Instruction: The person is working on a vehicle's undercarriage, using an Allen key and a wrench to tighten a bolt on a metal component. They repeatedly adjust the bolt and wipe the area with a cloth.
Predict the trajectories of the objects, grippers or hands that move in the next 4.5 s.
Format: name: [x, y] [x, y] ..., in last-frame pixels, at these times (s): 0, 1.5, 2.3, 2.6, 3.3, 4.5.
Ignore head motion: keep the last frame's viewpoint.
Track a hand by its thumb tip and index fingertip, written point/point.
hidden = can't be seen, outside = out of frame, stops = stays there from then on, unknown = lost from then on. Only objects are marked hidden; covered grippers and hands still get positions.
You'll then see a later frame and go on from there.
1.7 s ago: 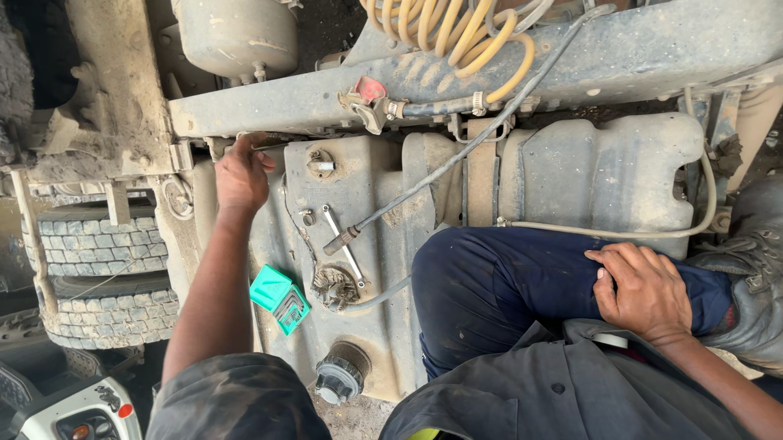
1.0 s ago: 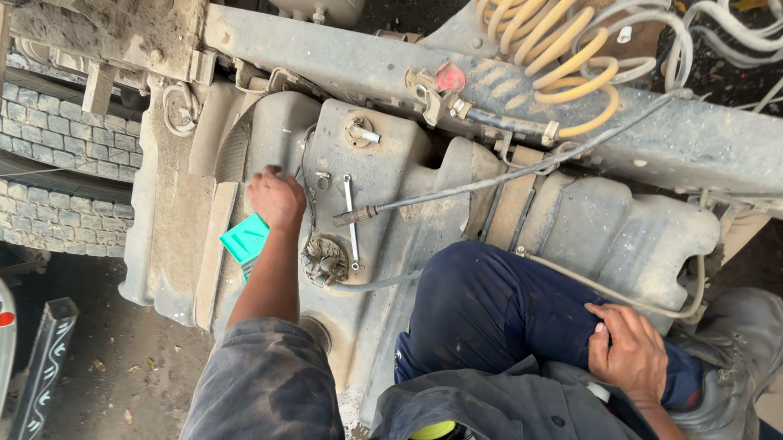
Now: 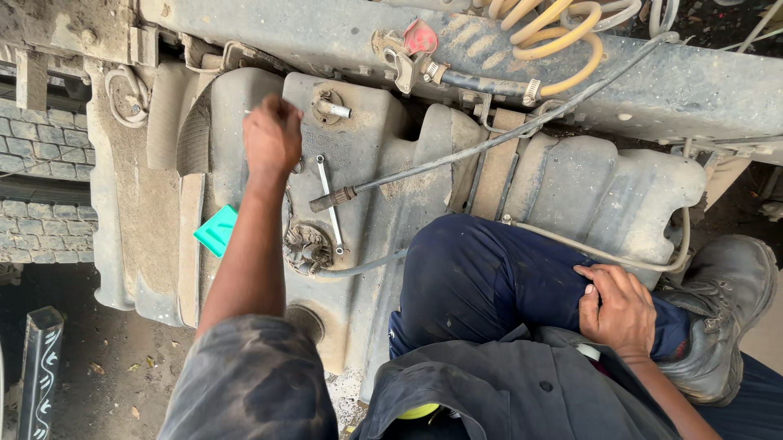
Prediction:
silver wrench: [329, 203] [272, 60] [287, 62] [283, 67] [266, 81] [334, 186]
left hand: [303, 111]/[295, 115] [288, 63]/[302, 80] [300, 73]/[305, 81] [295, 73]/[307, 82] [285, 95]/[296, 116] [277, 140]/[249, 125]
right hand: [594, 290]/[581, 271] [590, 292]/[582, 271] [595, 291]/[586, 270] [600, 289]/[589, 269] [604, 291]/[594, 271] [551, 250]/[545, 231]

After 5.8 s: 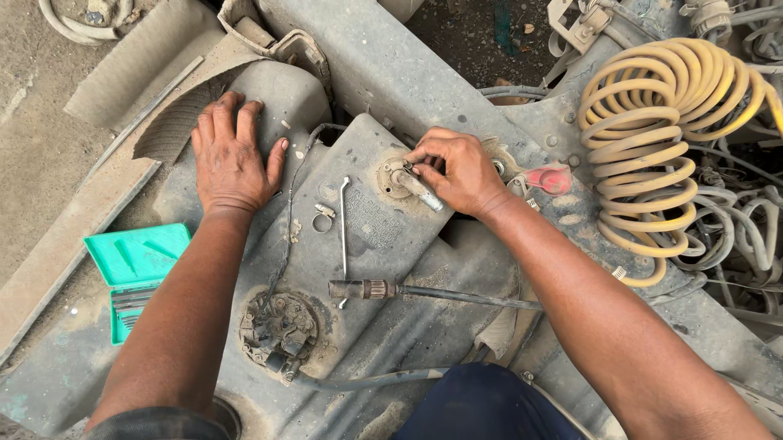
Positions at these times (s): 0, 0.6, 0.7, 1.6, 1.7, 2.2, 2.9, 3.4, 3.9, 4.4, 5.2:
black Allen key: hidden hidden hidden hidden hidden hidden [231, 247] [384, 182] [410, 160] [413, 154] [410, 165]
left hand: [285, 144]/[255, 104] [293, 146]/[256, 103] [292, 147]/[255, 104] [280, 147]/[257, 111] [272, 148]/[252, 114] [212, 141]/[220, 127] [209, 124]/[219, 118] [236, 141]/[229, 126] [251, 145]/[237, 128] [254, 141]/[240, 126] [258, 141]/[239, 122]
right hand: [416, 171]/[411, 161] [417, 172]/[411, 159] [416, 172]/[409, 159] [336, 223]/[328, 213] [319, 224]/[310, 212] [252, 229]/[250, 228] [239, 229]/[244, 229] [373, 192]/[358, 171] [416, 162]/[412, 152] [413, 158]/[413, 154] [402, 175]/[411, 169]

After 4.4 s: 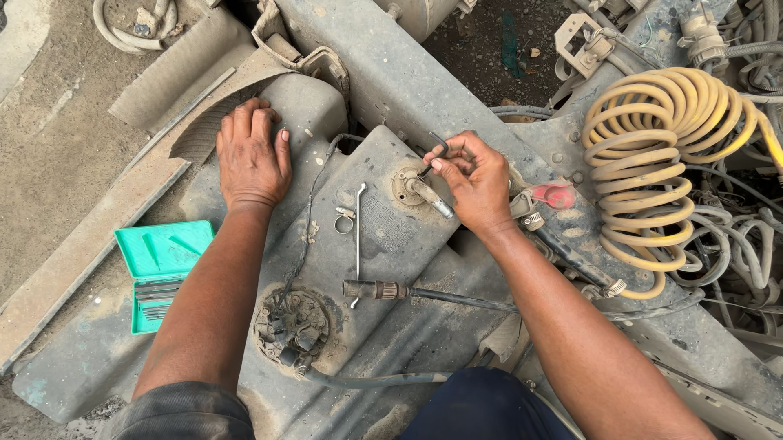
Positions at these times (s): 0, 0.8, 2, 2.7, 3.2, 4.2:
black Allen key: [436, 156] [434, 166] [440, 169] [426, 179] [427, 177] [433, 165]
right hand: [436, 161]/[437, 156] [426, 174]/[435, 170] [429, 184]/[446, 153] [428, 186]/[456, 169] [426, 190]/[434, 172] [425, 165]/[454, 194]

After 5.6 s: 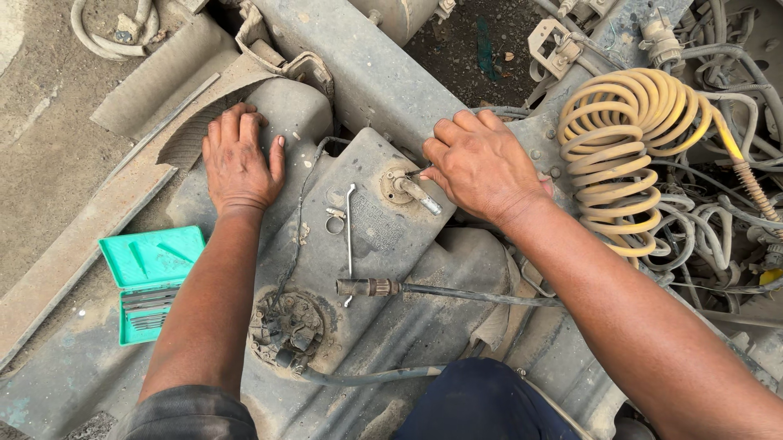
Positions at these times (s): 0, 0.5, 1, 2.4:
black Allen key: [416, 171] [416, 171] [421, 140] [435, 189]
right hand: [423, 178]/[439, 160] [415, 178]/[435, 160] [423, 148]/[440, 145] [442, 197]/[451, 185]

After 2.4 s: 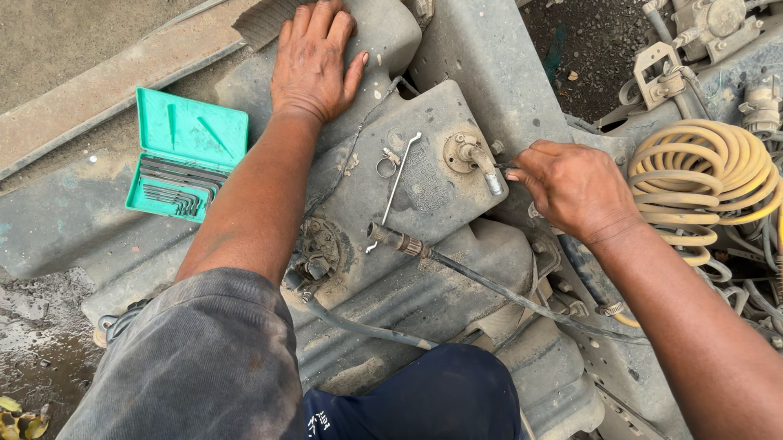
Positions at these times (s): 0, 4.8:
black Allen key: [508, 166] [346, 164]
right hand: [513, 176]/[524, 168] [466, 167]/[483, 164]

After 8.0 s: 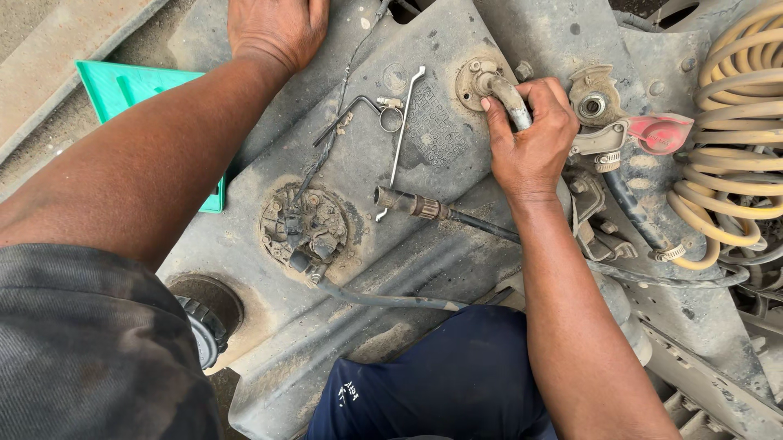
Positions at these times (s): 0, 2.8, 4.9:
left hand: outside/[299, 16] outside/[298, 3] outside
right hand: [489, 96]/[508, 99] [474, 101]/[502, 105] [474, 99]/[489, 93]

